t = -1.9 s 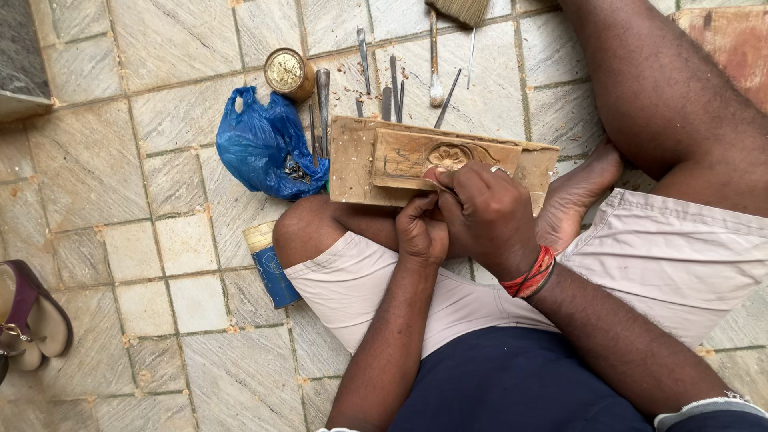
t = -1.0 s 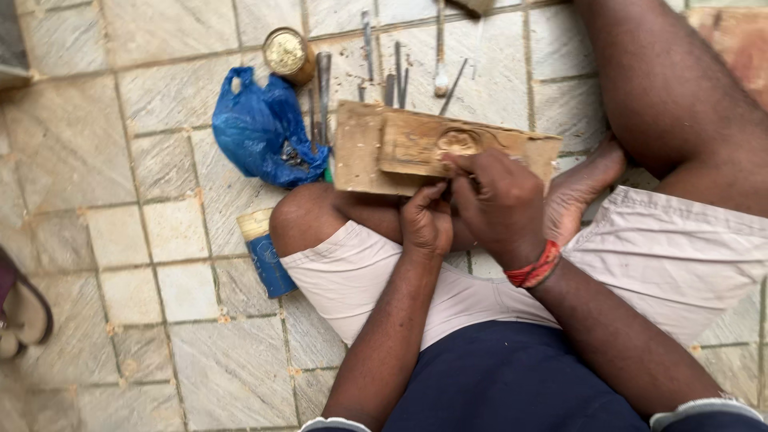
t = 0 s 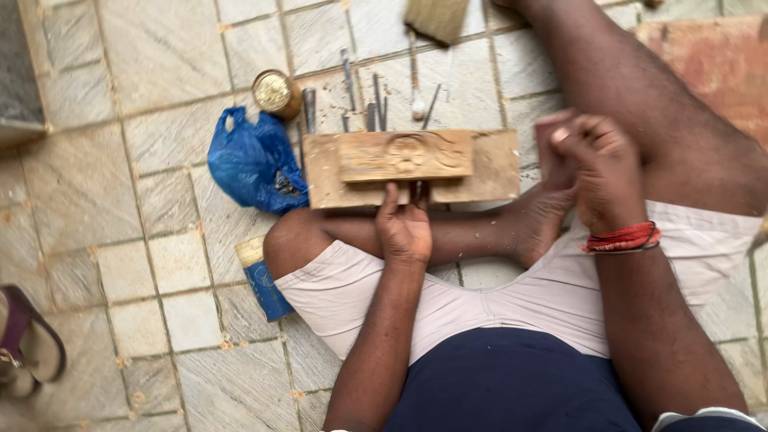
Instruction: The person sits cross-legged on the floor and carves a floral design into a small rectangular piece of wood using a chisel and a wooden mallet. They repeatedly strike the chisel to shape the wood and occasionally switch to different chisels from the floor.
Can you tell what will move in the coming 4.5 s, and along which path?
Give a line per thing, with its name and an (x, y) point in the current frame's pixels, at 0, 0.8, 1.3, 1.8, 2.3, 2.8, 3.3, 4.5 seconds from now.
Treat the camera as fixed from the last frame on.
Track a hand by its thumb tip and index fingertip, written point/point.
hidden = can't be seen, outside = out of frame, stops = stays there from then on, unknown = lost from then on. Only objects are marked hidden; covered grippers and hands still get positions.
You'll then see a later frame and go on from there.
carved wooden block: (406, 156) (430, 163) (415, 143) (423, 154) (439, 155) (443, 154) (437, 152) (449, 162)
notched wooden base board: (412, 169) (453, 187) (438, 157) (461, 158) stops
reddish-brown sandpaper: (553, 146) (543, 158) (524, 142) (535, 129) (471, 162) (509, 142) (535, 77) (465, 42)
left hand: (389, 187)/(393, 175) (417, 178)/(426, 187) (411, 167)/(419, 169) (467, 202)/(458, 203) (429, 196)/(396, 155) (466, 219)/(456, 206) (407, 186)/(394, 151) (351, 137)/(343, 134)
right hand: (557, 132)/(565, 128) (538, 144)/(549, 149) (532, 122)/(539, 125) (539, 123)/(547, 120) (466, 171)/(475, 153) (512, 140)/(516, 115) (546, 84)/(549, 57) (550, 101)/(544, 76)

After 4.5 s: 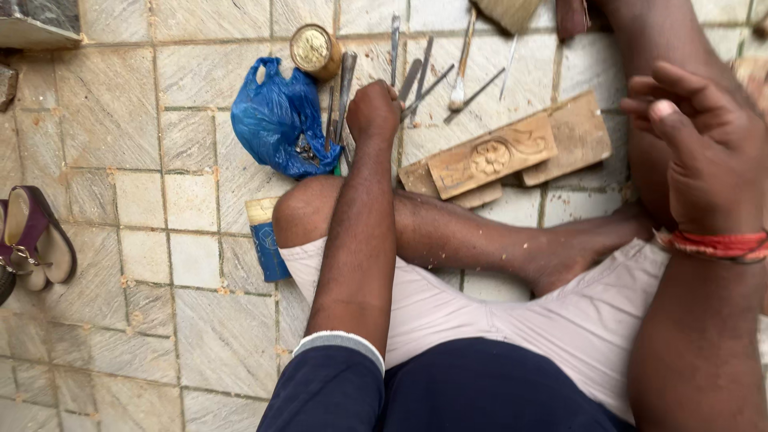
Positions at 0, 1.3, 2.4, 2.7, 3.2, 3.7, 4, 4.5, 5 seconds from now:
thin dark metal chisel: (428, 91) hidden (517, 114) (517, 113) (521, 125) (517, 129) stops
flat wooden mallet stick: hidden hidden hidden hidden hidden (628, 155) (625, 156) (593, 152) (619, 149)
left hand: (402, 105)/(393, 99) (438, 95)/(429, 81) (511, 135)/(513, 116) (511, 135)/(509, 118) (511, 144)/(511, 129) stops
right hand: (659, 109)/(659, 76) (632, 141)/(625, 123) (741, 301)/(746, 283) (740, 295)/(750, 277) (748, 263)/outside (603, 175)/(611, 122) (602, 169)/(607, 130) (577, 165)/(591, 133) (599, 158)/(607, 158)

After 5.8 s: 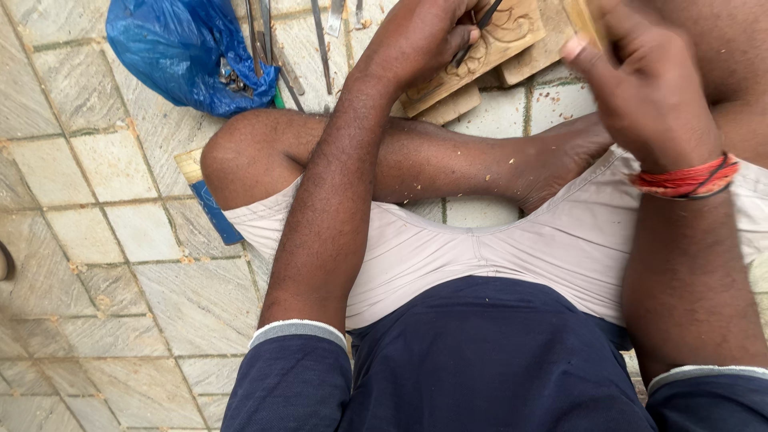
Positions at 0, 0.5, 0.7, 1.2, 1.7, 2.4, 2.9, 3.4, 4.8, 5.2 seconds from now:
thin dark metal chisel: (485, 19) (487, 19) (487, 19) (487, 20) (492, 17) (495, 15) (490, 17) (492, 22) hidden (498, 37)
flat wooden mallet stick: (583, 20) (619, 11) (597, 14) (631, 10) (618, 11) (588, 14) (616, 9) (595, 17) (558, 14) outside
left hand: (480, 34)/(478, 17) (480, 35)/(481, 14) (480, 37)/(481, 20) (481, 36)/(487, 12) (481, 39)/(483, 18) (480, 42)/(479, 27) (481, 41)/(479, 23) (477, 40)/(483, 23) outside (530, 10)/(536, 18)
right hand: (594, 18)/(588, 25) (597, 18)/(590, 42) (599, 33)/(591, 29) (613, 19)/(609, 31) (591, 29)/(600, 17) (576, 46)/(593, 1) (602, 31)/(615, 23) (581, 43)/outside (551, 86)/(579, 27) (577, 80)/(611, 18)

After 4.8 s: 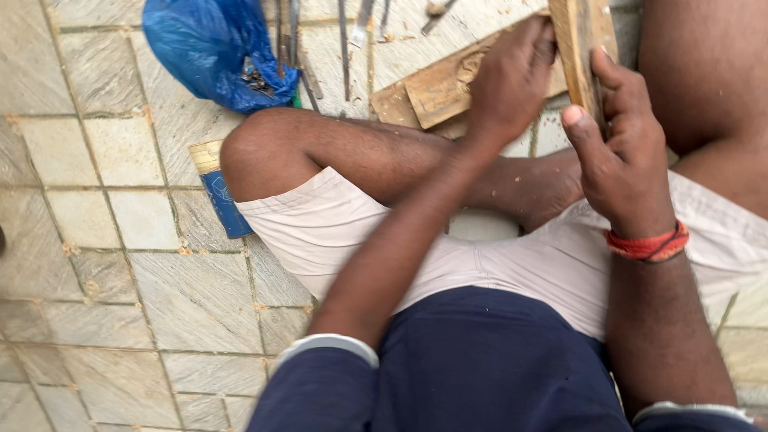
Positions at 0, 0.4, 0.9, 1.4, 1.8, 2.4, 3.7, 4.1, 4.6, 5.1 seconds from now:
thin dark metal chisel: hidden (517, 57) (517, 59) (517, 62) (513, 66) (510, 78) (443, 36) (447, 36) (449, 38) (461, 39)
flat wooden mallet stick: (580, 42) (625, 26) (617, 22) (634, 29) (580, 43) (585, 43) (596, 60) (568, 63) (560, 64) (542, 54)
left hand: (555, 25)/(558, 22) (551, 35)/(553, 43) (556, 42)/(554, 46) (557, 45)/(555, 49) (549, 47)/(548, 58) (551, 63)/(546, 77) (456, 51)/(450, 35) (460, 55)/(452, 39) (459, 58)/(451, 41) (466, 62)/(461, 45)
right hand: (568, 108)/(598, 56) (591, 105)/(624, 51) (586, 110)/(616, 66) (607, 106)/(637, 63) (568, 127)/(604, 83) (556, 141)/(592, 102) (573, 129)/(597, 89) (563, 136)/(571, 90) (555, 139)/(562, 91) (538, 115)/(555, 60)

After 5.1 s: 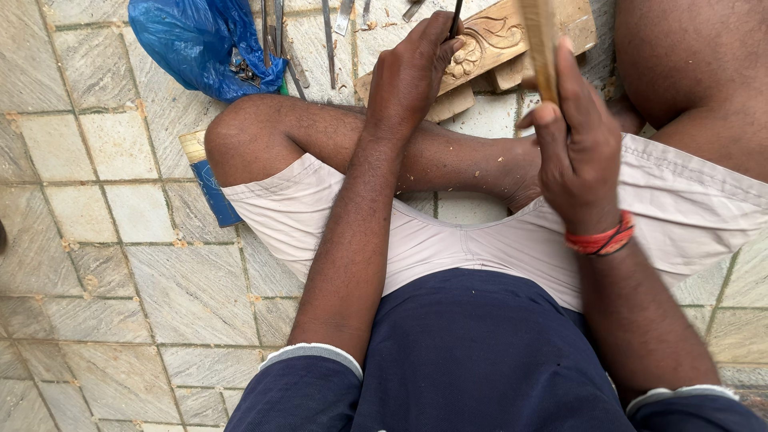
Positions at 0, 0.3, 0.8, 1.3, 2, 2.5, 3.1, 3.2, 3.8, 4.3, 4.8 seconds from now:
thin dark metal chisel: (455, 22) (453, 21) (452, 21) (445, 22) (449, 23) (446, 22) (434, 25) (434, 35) (419, 55) (429, 41) hidden
flat wooden mallet stick: (540, 36) (510, 26) (489, 17) (499, 13) (501, 14) (496, 9) (458, 13) (445, 15) (533, 16) (602, 28) (596, 15)
left hand: (461, 46)/(455, 28) (461, 44)/(453, 25) (464, 42)/(452, 19) (457, 38)/(441, 24) (463, 41)/(448, 27) (461, 42)/(448, 28) (452, 45)/(435, 43) (449, 43)/(431, 45) (435, 56)/(428, 69) (453, 38)/(442, 34) (480, 1)/outside
right hand: (536, 101)/(554, 43) (521, 81)/(539, 26) (515, 70)/(524, 19) (512, 58)/(517, 11) (514, 51)/(516, 12) (506, 39)/(518, 3) (494, 52)/(496, 12) (489, 54)/(491, 11) (550, 58)/(563, 7) (608, 79)/(622, 35) (602, 74)/(614, 33)

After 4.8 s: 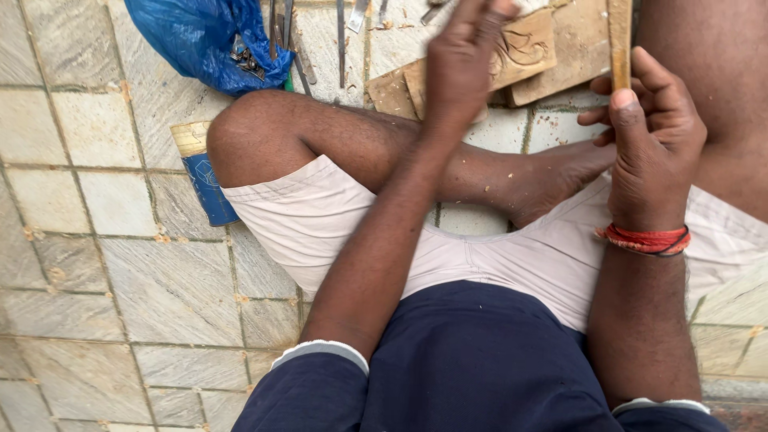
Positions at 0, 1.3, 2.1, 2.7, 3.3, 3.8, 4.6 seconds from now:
thin dark metal chisel: hidden (535, 59) (530, 71) (525, 86) (546, 90) (457, 51) (472, 52)
flat wooden mallet stick: (619, 36) (655, 34) (672, 43) (649, 45) (670, 59) (673, 75) (593, 94)
left hand: (502, 10)/outside (563, 48)/(574, 54) (561, 67)/(562, 74) (564, 103)/(560, 104) (580, 91)/(580, 97) (456, 33)/(444, 16) (470, 79)/(468, 60)
right hand: (621, 94)/(633, 54) (638, 90)/(659, 50) (627, 122)/(669, 82) (603, 136)/(628, 100) (631, 138)/(650, 98) (642, 141)/(655, 108) (560, 163)/(609, 111)

